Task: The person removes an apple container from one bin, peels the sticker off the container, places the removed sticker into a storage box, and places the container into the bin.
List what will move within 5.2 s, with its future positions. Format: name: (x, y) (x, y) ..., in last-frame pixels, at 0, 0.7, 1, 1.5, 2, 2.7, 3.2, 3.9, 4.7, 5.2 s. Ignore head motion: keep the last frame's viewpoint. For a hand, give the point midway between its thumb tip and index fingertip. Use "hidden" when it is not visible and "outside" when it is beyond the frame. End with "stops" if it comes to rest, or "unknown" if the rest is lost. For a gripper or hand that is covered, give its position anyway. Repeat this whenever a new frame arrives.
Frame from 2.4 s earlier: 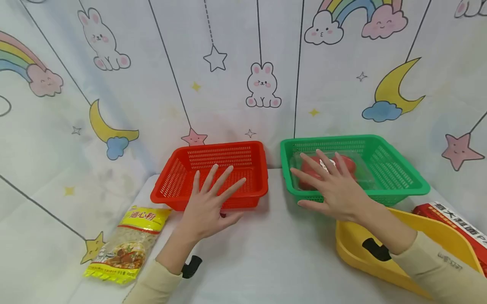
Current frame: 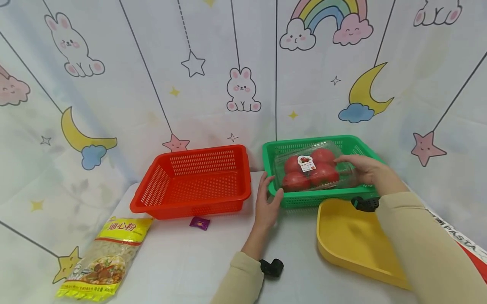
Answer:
clear plastic container of red fruit: (312, 168) (318, 160) (308, 154) (274, 166) (244, 203) (248, 235) (246, 240) stops
white fruit label sticker: (306, 164) (313, 150) (306, 142) (273, 156) (244, 194) (247, 226) (246, 232) stops
left hand: (280, 182) (277, 177) (267, 168) (229, 176) (201, 198) (204, 226) (207, 230) (208, 229) (213, 222) (215, 227)
right hand: (340, 159) (347, 150) (341, 147) (319, 160) (290, 189) (289, 223) (283, 225) (283, 224) (268, 203) (244, 217)

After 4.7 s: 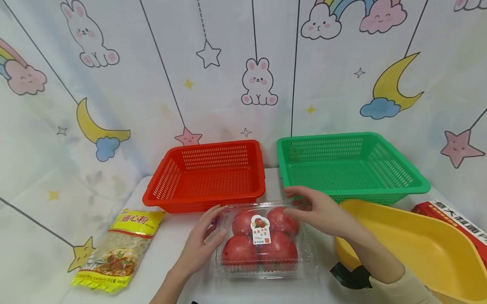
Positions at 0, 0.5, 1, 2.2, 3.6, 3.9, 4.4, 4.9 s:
white fruit label sticker: (260, 230) (260, 230) (260, 230) (270, 222) (359, 234) (358, 239) (357, 243) (357, 243)
right hand: (286, 203) (260, 216) (255, 221) (274, 211) (365, 220) (365, 225) (362, 216) (328, 203)

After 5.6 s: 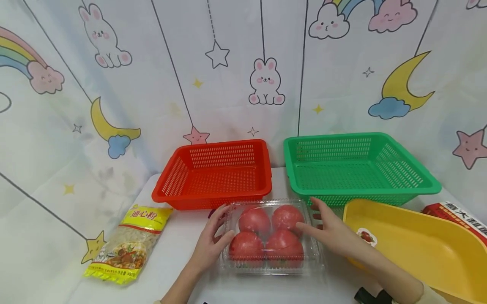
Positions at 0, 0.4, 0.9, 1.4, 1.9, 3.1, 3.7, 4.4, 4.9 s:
clear plastic container of red fruit: (268, 236) (269, 237) (269, 236) (269, 234) (269, 235) (256, 188) (242, 165) (226, 160) (215, 166)
left hand: (234, 220) (228, 222) (229, 225) (227, 223) (225, 224) (203, 184) (187, 198) (183, 201) (179, 196)
right hand: (306, 212) (306, 216) (306, 224) (307, 222) (310, 222) (301, 174) (282, 153) (257, 149) (243, 152)

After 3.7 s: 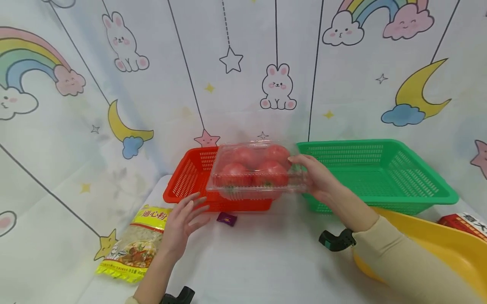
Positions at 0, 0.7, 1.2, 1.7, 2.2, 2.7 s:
clear plastic container of red fruit: (253, 168) (237, 163) (225, 168) (220, 175) (219, 178) (217, 180)
right hand: (293, 158) (268, 153) (254, 156) (244, 168) (243, 173) (245, 167)

